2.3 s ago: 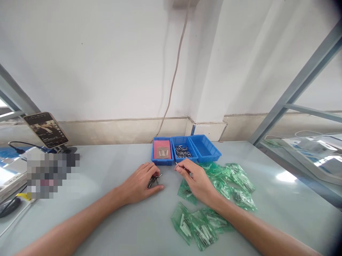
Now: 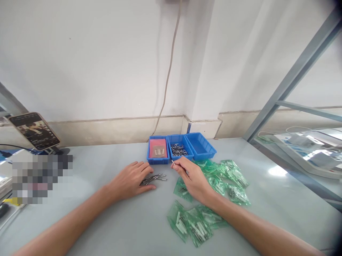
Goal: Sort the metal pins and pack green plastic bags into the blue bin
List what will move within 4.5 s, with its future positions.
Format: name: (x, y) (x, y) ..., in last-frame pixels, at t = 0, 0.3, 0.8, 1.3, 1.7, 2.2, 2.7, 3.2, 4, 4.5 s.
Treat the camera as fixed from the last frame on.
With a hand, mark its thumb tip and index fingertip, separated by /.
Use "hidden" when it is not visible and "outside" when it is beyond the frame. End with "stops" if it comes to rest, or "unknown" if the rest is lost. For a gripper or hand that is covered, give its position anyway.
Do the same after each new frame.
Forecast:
left hand: (155, 187)/(152, 176) (150, 183)/(146, 180) (143, 187)/(140, 189) (138, 177)/(137, 181) (140, 163)/(137, 168) (143, 168)/(140, 172) (149, 171)/(149, 172) (145, 170)/(149, 171) (144, 169)/(153, 171) (149, 174)/(146, 176)
right hand: (176, 164)/(173, 170) (176, 165)/(174, 170) (175, 165)/(173, 171) (175, 166)/(175, 173) (177, 163)/(173, 169) (180, 162)/(172, 160) (178, 161)/(174, 163) (177, 160)/(178, 162) (181, 155)/(181, 169) (177, 159)/(179, 165)

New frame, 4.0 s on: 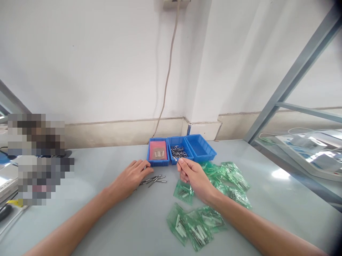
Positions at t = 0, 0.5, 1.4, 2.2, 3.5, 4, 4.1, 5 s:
left hand: (143, 171)/(153, 173) (149, 177)/(146, 179) (145, 166)/(144, 168) (142, 170)/(142, 175) (137, 172)/(136, 179) (137, 173)/(139, 171) (137, 173)/(139, 171) unknown
right hand: (180, 157)/(180, 171) (176, 161)/(178, 167) (175, 161)/(177, 168) (178, 159)/(179, 162) stops

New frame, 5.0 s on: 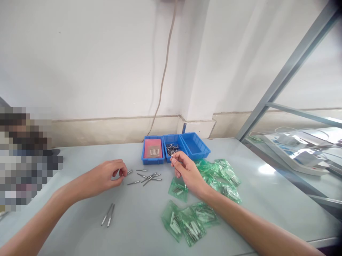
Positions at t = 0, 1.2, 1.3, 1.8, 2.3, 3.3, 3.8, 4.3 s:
metal pin: (111, 215) (111, 215) (111, 215) (111, 215) (111, 215) (111, 215) (119, 211) (125, 207)
metal pin: (106, 215) (106, 215) (106, 215) (106, 215) (106, 215) (106, 215) (115, 212) (122, 209)
right hand: (172, 157)/(173, 161) (173, 157)/(173, 161) (173, 157)/(174, 161) (172, 158)/(172, 162) (171, 158)/(171, 162) (179, 150)/(174, 154) (162, 177)/(158, 172) (162, 175)/(159, 169)

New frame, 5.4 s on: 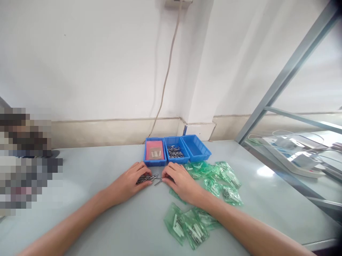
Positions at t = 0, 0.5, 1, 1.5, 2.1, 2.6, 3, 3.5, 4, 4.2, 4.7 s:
metal pin: (161, 178) (171, 166) (172, 167) (175, 163) (171, 164) (171, 163) (171, 166) (169, 166) (169, 170) (172, 159) hidden
left hand: (150, 182)/(150, 178) (145, 188)/(145, 177) (143, 186)/(140, 178) (144, 189)/(142, 179) (146, 186)/(145, 178) (151, 185)/(151, 175) (149, 182)/(149, 177) stops
right hand: (164, 178)/(165, 180) (172, 165)/(169, 167) (172, 161)/(171, 166) (176, 157)/(177, 164) (172, 161)/(172, 168) (172, 162)/(167, 164) (169, 166)/(172, 168) (173, 163)/(173, 173) (167, 170)/(171, 171) (171, 161)/(174, 169) (168, 169)/(166, 170)

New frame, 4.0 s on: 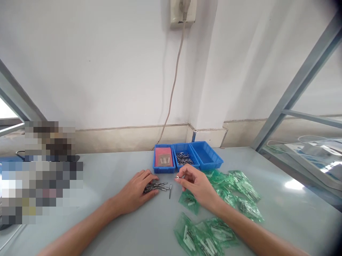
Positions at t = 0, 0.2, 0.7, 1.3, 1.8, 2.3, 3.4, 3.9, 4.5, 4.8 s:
bunch of metal pins: (157, 187) (157, 187) (157, 187) (162, 186) (163, 185) (161, 184) stops
metal pin: (178, 178) (182, 166) hidden hidden hidden hidden hidden hidden hidden hidden
metal pin: (170, 191) (170, 191) (170, 191) (172, 187) (174, 181) (178, 170) (178, 170) hidden hidden hidden
left hand: (158, 190)/(159, 183) (158, 190)/(160, 183) (158, 191)/(160, 184) (165, 191)/(159, 183) (164, 189)/(158, 185) stops
right hand: (177, 177)/(181, 178) (181, 168)/(184, 176) (177, 176)/(175, 178) (178, 189)/(177, 190) (181, 179)/(180, 185) (184, 170)/(180, 173) (180, 172)/(178, 176) (186, 162)/(182, 164) (172, 197)/(164, 184) (173, 195)/(166, 184)

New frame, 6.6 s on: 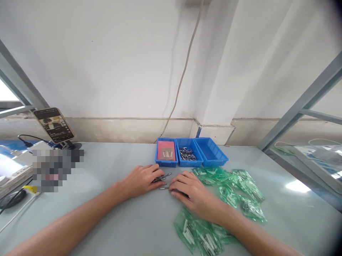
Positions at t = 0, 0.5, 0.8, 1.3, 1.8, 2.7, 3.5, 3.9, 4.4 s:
metal pin: (165, 188) (168, 190) (173, 185) (176, 176) (177, 175) (177, 177) (177, 176) (179, 172) (179, 173)
right hand: (174, 192)/(170, 195) (176, 188)/(174, 191) (180, 184)/(181, 189) (183, 177)/(184, 182) (185, 175)/(180, 178) (185, 175)/(181, 180) (184, 174)/(181, 179) stops

